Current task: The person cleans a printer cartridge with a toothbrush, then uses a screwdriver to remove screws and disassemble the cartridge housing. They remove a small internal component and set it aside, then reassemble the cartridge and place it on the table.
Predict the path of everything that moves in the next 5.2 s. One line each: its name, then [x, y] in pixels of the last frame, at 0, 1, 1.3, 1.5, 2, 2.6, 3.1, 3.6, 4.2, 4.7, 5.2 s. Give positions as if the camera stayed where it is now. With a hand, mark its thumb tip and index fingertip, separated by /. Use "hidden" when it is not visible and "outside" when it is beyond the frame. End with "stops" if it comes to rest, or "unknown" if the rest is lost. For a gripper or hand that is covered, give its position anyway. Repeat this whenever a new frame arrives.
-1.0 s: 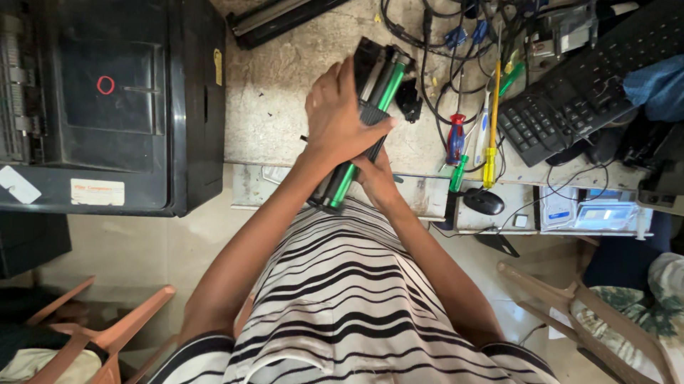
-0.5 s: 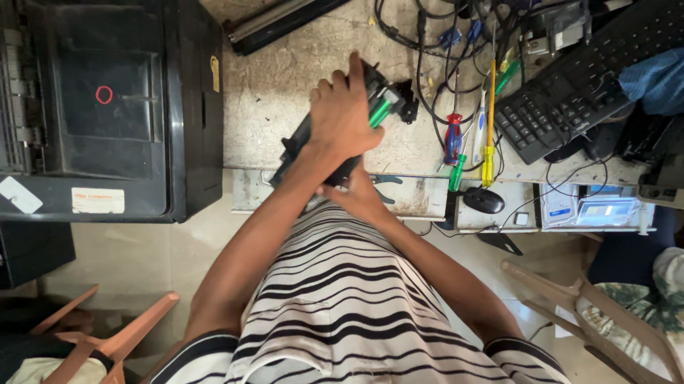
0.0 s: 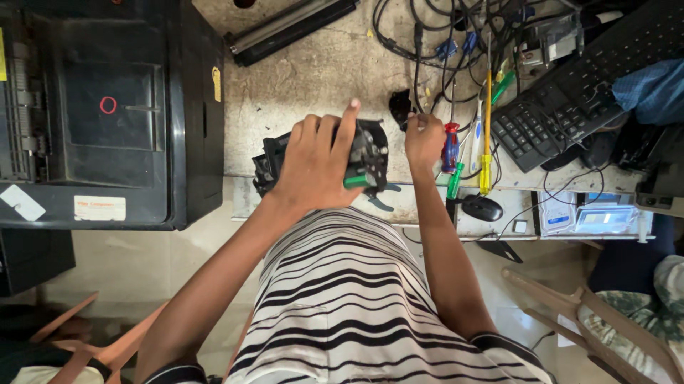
black toner cartridge with green drum: [321, 158] [319, 164] [318, 164] [316, 163] [313, 164] [315, 165] [312, 161] [317, 158] [349, 200] [340, 189] [324, 176]
black plastic cartridge end cap: [402, 108] [405, 146] [401, 158] [397, 160] [394, 158] [407, 170] [408, 172] [416, 174] [486, 213] [424, 245] [414, 228]
left hand: [361, 180]/[352, 99] [360, 186]/[357, 112] [360, 184]/[358, 112] [356, 186]/[361, 113] [355, 189]/[368, 118] [363, 192]/[375, 124] [352, 181]/[385, 123] [361, 179]/[390, 123] [380, 225]/[360, 157] [369, 212]/[374, 158] [369, 190]/[395, 167]
right hand: [413, 108]/[420, 111] [399, 174]/[414, 168] [396, 188]/[411, 168] [392, 189]/[408, 165] [390, 188]/[405, 168] [405, 210]/[419, 137] [404, 208]/[419, 141] [411, 208]/[425, 144] [472, 261]/[493, 168] [406, 293]/[450, 201] [393, 269]/[442, 186]

